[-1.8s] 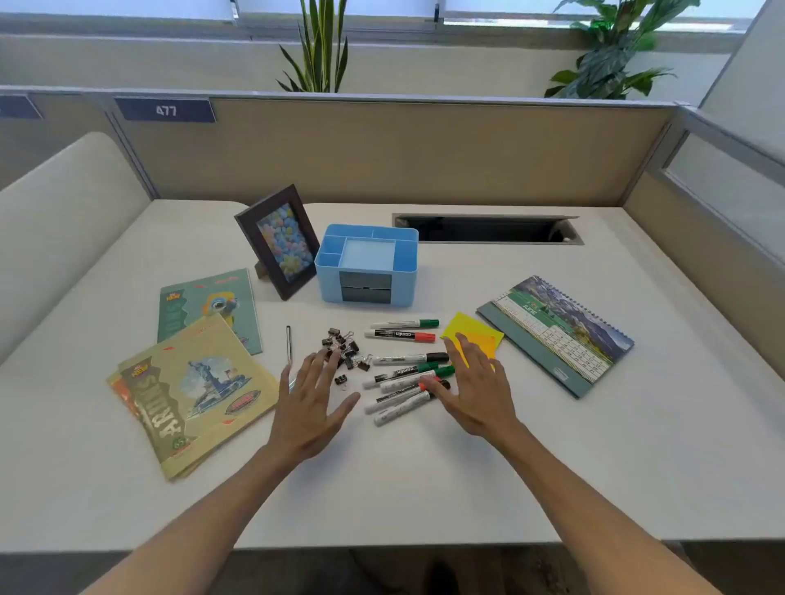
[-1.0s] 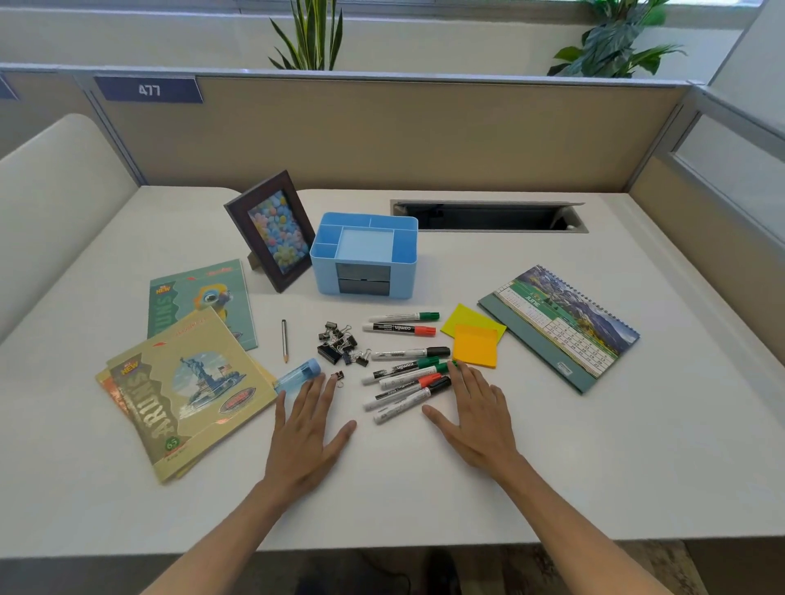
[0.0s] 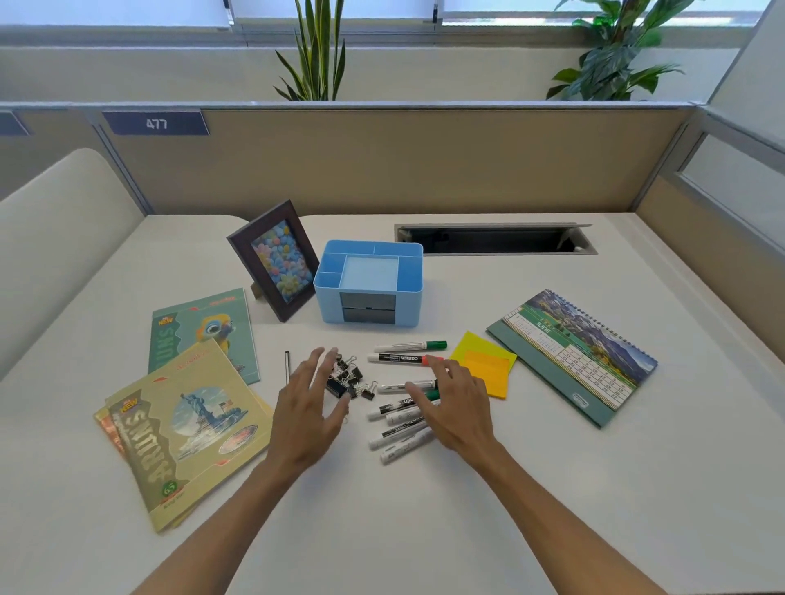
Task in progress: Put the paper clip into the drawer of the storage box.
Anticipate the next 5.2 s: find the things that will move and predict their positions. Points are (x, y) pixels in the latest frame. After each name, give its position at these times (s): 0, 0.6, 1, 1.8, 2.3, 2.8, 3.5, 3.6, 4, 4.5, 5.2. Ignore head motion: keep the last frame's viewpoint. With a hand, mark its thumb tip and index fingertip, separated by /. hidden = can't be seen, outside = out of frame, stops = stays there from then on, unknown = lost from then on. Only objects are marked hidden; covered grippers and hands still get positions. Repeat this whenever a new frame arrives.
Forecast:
blue storage box: (369, 281) (369, 281) (369, 281) (373, 266) (374, 260) stops
translucent grey drawer: (368, 301) (368, 301) (368, 301) (379, 284) (378, 279) (376, 278) (375, 299) (372, 301) (364, 314) (364, 317) (357, 323)
left hand: (347, 394)/(332, 348) (343, 304)/(340, 283) (357, 289)/(359, 286) (356, 274)/(362, 270) (354, 268)/(363, 260) (347, 269)/(363, 257) (349, 281)/(347, 260) (346, 289)/(335, 271) (338, 312)/(339, 323) (338, 315)/(338, 324) (328, 356)/(324, 353)
right hand: (411, 382)/(426, 357) (369, 333)/(378, 324) (363, 314)/(366, 312) (367, 282)/(363, 291) (365, 278)/(368, 289) (370, 278)/(365, 290) (372, 307)/(386, 316) (373, 309)/(386, 319) (368, 316)/(374, 331) (377, 321)/(392, 332) (372, 354)/(377, 338)

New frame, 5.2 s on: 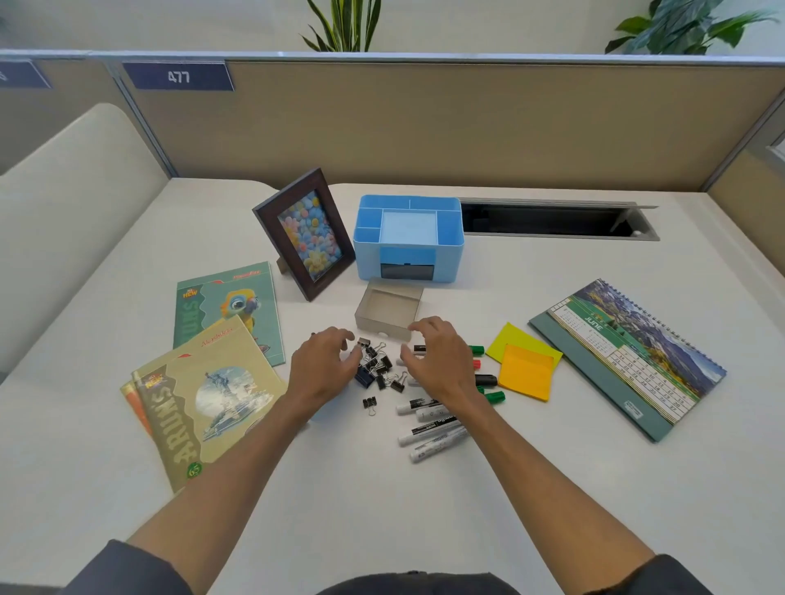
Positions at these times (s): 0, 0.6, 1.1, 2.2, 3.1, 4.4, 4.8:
large black binder clip: (364, 377) (361, 377) (356, 372) (339, 357) (378, 300) (379, 310) (379, 310)
small black binder clip: (385, 363) (385, 363) (385, 363) (389, 361) (410, 306) stops
small black binder clip: hidden hidden hidden hidden (361, 357) (352, 350) (359, 315)
small black binder clip: hidden hidden hidden hidden (388, 367) (384, 365) (384, 344)
left hand: (357, 344)/(352, 339) (378, 380)/(365, 361) (369, 378)/(360, 363) (350, 364)/(343, 344) (389, 303)/(375, 283) (346, 350)/(349, 351) (358, 314)/(356, 313)
right hand: (404, 344)/(410, 326) (413, 323)/(412, 312) (397, 335)/(399, 316) (380, 360)/(379, 351) (403, 301)/(407, 295) (382, 359)/(382, 360) (384, 339)/(385, 340)

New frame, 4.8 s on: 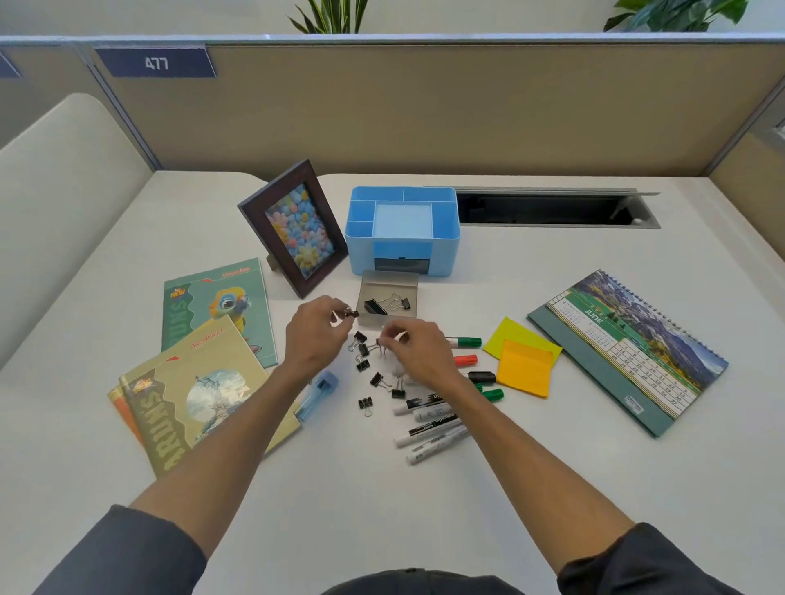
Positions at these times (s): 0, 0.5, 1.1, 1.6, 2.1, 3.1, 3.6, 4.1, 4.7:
small black binder clip: (353, 314) (381, 300) (386, 287) (386, 287) (386, 287) hidden hidden hidden hidden
small black binder clip: (379, 342) (398, 300) (398, 302) (398, 302) (398, 302) hidden hidden hidden hidden
small black binder clip: (359, 337) (359, 337) (359, 337) (360, 336) (350, 329) (371, 302) hidden hidden hidden
small black binder clip: (363, 350) (363, 350) (363, 350) (363, 350) (364, 348) (398, 306) hidden hidden hidden
small black binder clip: (363, 366) (363, 366) (363, 366) (363, 366) (363, 366) (363, 366) (363, 366) (363, 365) (375, 300)
small black binder clip: (377, 379) (377, 379) (377, 379) (377, 379) (377, 379) (377, 379) (377, 378) (377, 376) (393, 303)
left hand: (351, 313)/(349, 311) (382, 298)/(378, 294) (351, 331)/(354, 322) (355, 340)/(361, 327) (354, 335)/(352, 329) (369, 302)/(369, 300) (362, 355)/(361, 345) (363, 367)/(361, 359) (378, 302)/(374, 296)
right hand: (379, 338)/(381, 339) (404, 289)/(406, 292) (371, 337)/(367, 324) (371, 342)/(369, 337) (371, 349)/(371, 348) (394, 322)/(393, 320) (366, 375)/(377, 357) (367, 381)/(376, 370) (386, 303)/(393, 298)

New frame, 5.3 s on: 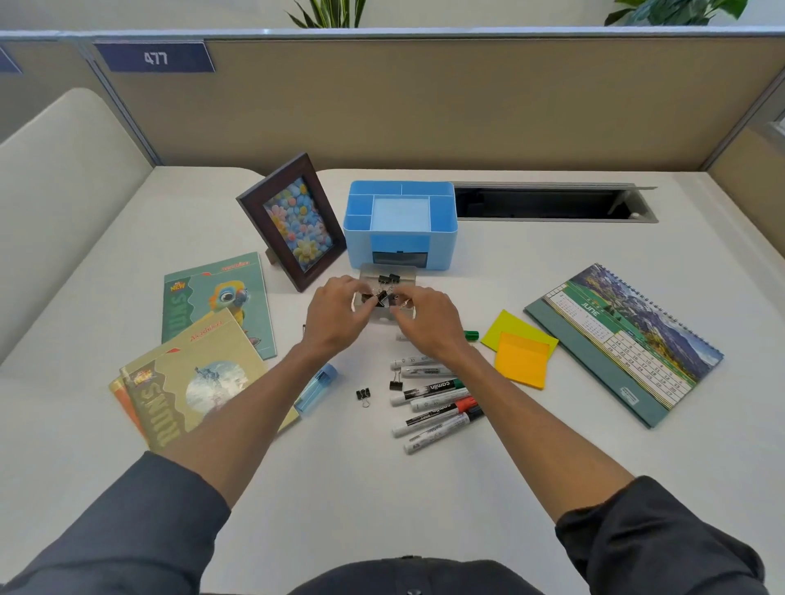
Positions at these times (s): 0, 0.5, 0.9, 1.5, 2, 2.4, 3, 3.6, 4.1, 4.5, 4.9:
translucent grey drawer: (386, 293) (386, 293) (386, 293) (386, 293) (386, 293) (386, 293) (387, 296) (399, 274) (399, 268) (401, 264) (401, 250)
small black binder clip: (363, 394) (363, 394) (363, 394) (362, 414) (364, 357) (378, 294) hidden hidden hidden hidden hidden
small black binder clip: (395, 385) (395, 385) (396, 384) (390, 383) (378, 345) (389, 290) hidden hidden hidden hidden hidden
left hand: (374, 296)/(370, 294) (358, 346)/(356, 349) (367, 393)/(368, 379) (369, 426)/(372, 409) (362, 362)/(362, 363) (374, 288)/(374, 288) (377, 316)/(365, 301) (376, 287)/(370, 271) (379, 279)/(371, 264) (380, 275)/(374, 263) (380, 265)/(355, 218)
right hand: (393, 305)/(392, 290) (385, 355)/(386, 343) (383, 381)/(388, 370) (386, 383)/(385, 377) (375, 349)/(375, 342) (387, 291)/(389, 286) (388, 316)/(409, 285) (410, 293)/(412, 293) (411, 283)/(415, 285) (410, 279)/(419, 267) (410, 263)/(439, 226)

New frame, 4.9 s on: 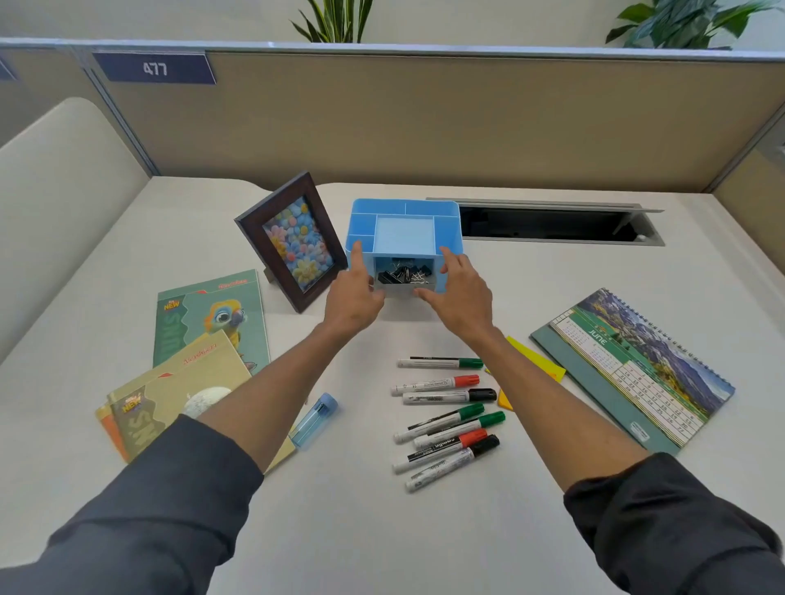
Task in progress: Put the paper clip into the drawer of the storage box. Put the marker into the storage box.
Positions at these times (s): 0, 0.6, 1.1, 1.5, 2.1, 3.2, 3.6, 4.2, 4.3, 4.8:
blue storage box: (404, 243) (403, 253) (404, 272) stops
translucent grey drawer: (404, 272) (403, 280) (403, 303) stops
green-capped marker: (440, 363) (440, 363) (440, 363) (440, 363) (455, 367) (431, 273) (417, 219) (406, 231) (403, 234) (408, 240)
red-capped marker: (435, 385) (435, 385) (435, 385) (435, 385) (453, 393) (348, 269) (349, 211) (366, 213) (365, 219) (381, 237)
left hand: (382, 288)/(357, 240) (377, 274)/(363, 264) (373, 298)/(362, 289) (369, 320)/(353, 281) (451, 381)/(447, 379) (359, 279)/(352, 269) (358, 209)/(353, 213) (373, 218)/(367, 218) (373, 224)/(365, 224) (392, 251)/(384, 251)
right hand: (414, 288)/(444, 249) (426, 273)/(443, 266) (427, 297)/(446, 290) (443, 333)/(446, 321) (464, 366)/(459, 354) (441, 270)/(449, 262) (424, 219)/(432, 215) (407, 221)/(417, 212) (408, 223)/(418, 214) (443, 263)/(446, 256)

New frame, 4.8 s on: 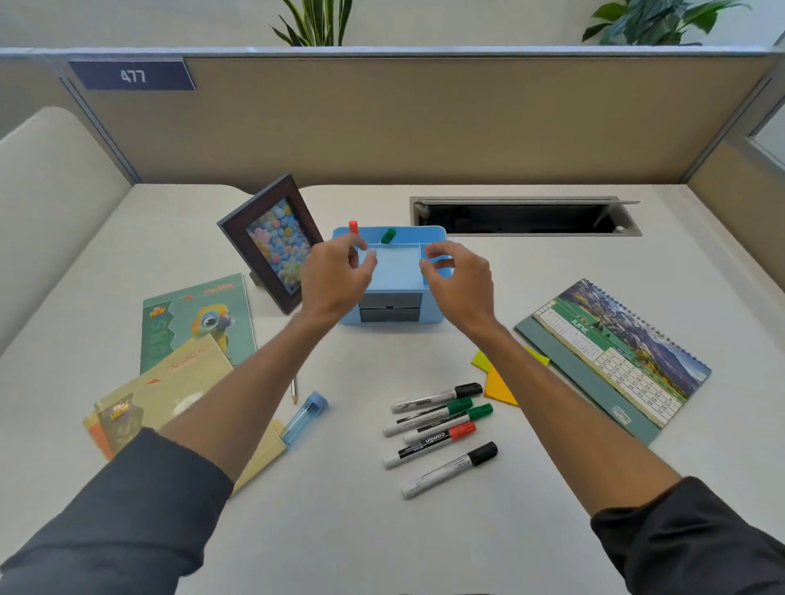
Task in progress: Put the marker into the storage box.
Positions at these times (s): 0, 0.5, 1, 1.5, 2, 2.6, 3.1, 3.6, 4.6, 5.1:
black-capped marker: (437, 397) (437, 397) (458, 392) (457, 345) (426, 224) (391, 233) (386, 240) stops
green-capped marker: (428, 417) (428, 417) (451, 410) (421, 350) (330, 193) (338, 228) (365, 240) stops
green-capped marker: (449, 424) (449, 424) (449, 424) (449, 424) (449, 424) (449, 424) (449, 424) (449, 424) (477, 426) (451, 330)
red-capped marker: (430, 444) (430, 444) (430, 444) (430, 444) (430, 444) (430, 444) (430, 444) (430, 444) (453, 449) (373, 322)
left hand: (374, 249)/(367, 249) (447, 371)/(439, 363) (456, 410)/(453, 399) (432, 361)/(423, 354) (333, 180)/(327, 186) (344, 214)/(331, 211) (349, 255)/(345, 263) (425, 372)/(421, 371) (471, 446)/(460, 440) (377, 308)/(368, 306)
right hand: (425, 259)/(428, 252) (453, 348)/(453, 343) (476, 394)/(468, 385) (479, 341)/(477, 337) (452, 223)/(455, 219) (399, 217)/(409, 211) (432, 263)/(434, 258) (454, 343)/(453, 338) (486, 429)/(482, 419) (477, 331)/(479, 316)

